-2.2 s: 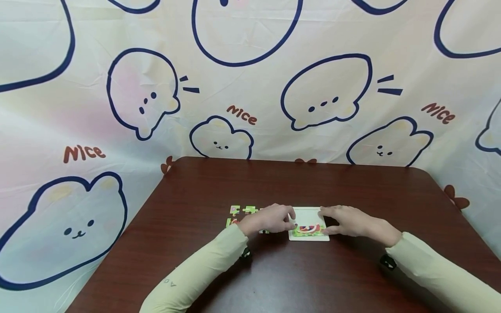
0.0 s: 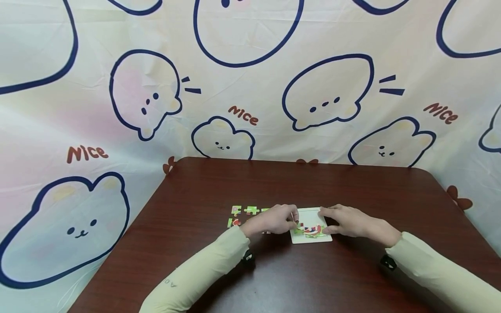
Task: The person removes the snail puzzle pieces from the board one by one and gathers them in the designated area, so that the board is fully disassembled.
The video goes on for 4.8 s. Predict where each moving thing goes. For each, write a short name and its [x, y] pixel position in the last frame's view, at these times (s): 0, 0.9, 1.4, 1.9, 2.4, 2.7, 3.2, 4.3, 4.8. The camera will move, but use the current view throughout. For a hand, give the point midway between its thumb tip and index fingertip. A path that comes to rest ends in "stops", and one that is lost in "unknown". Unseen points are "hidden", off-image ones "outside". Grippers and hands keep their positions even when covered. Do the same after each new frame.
green corner puzzle piece with snail head: [299, 229] [267, 225] [249, 231] [232, 239] [227, 242] [232, 242] stops
left hand: [292, 224] [263, 219] [245, 225] [228, 231] [222, 236] [228, 236] [230, 236] [274, 225] [294, 224]

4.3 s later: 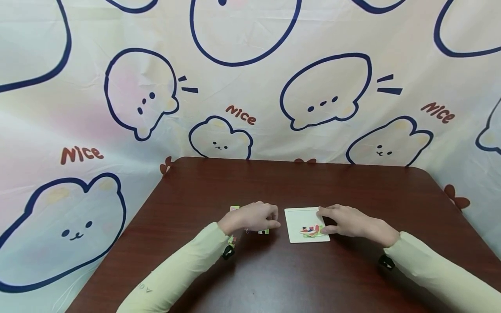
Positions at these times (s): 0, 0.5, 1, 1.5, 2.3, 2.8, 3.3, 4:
puzzle edge piece with striped snail shell: [310, 231] [310, 231] [310, 231] [310, 231] [310, 231] [303, 226] [282, 226] [258, 236]
left hand: [272, 225] [292, 224] [301, 226] [299, 232] [300, 231] [295, 223] [276, 222] [251, 232]

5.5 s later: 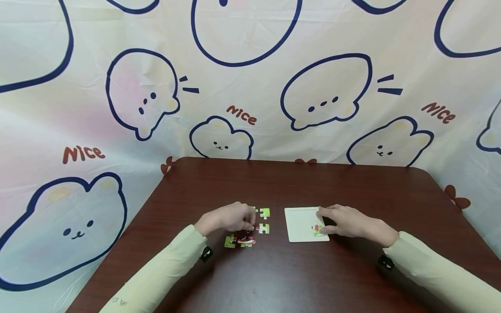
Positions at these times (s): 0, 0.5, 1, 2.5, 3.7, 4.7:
green and orange corner puzzle piece: [318, 230] [318, 230] [318, 230] [317, 230] [310, 227] [277, 229]
left hand: [247, 229] [267, 224] [285, 224] [307, 230] [305, 221] [273, 224]

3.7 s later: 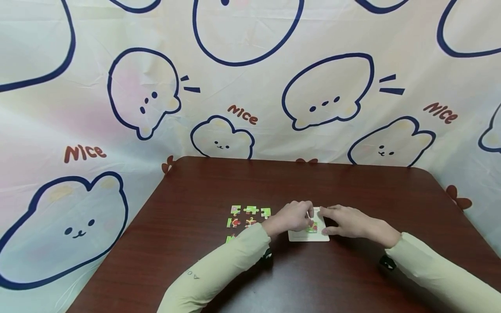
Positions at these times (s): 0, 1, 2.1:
green and orange corner puzzle piece: [312, 227] [278, 229] [267, 245]
left hand: [306, 221] [274, 224] [262, 237]

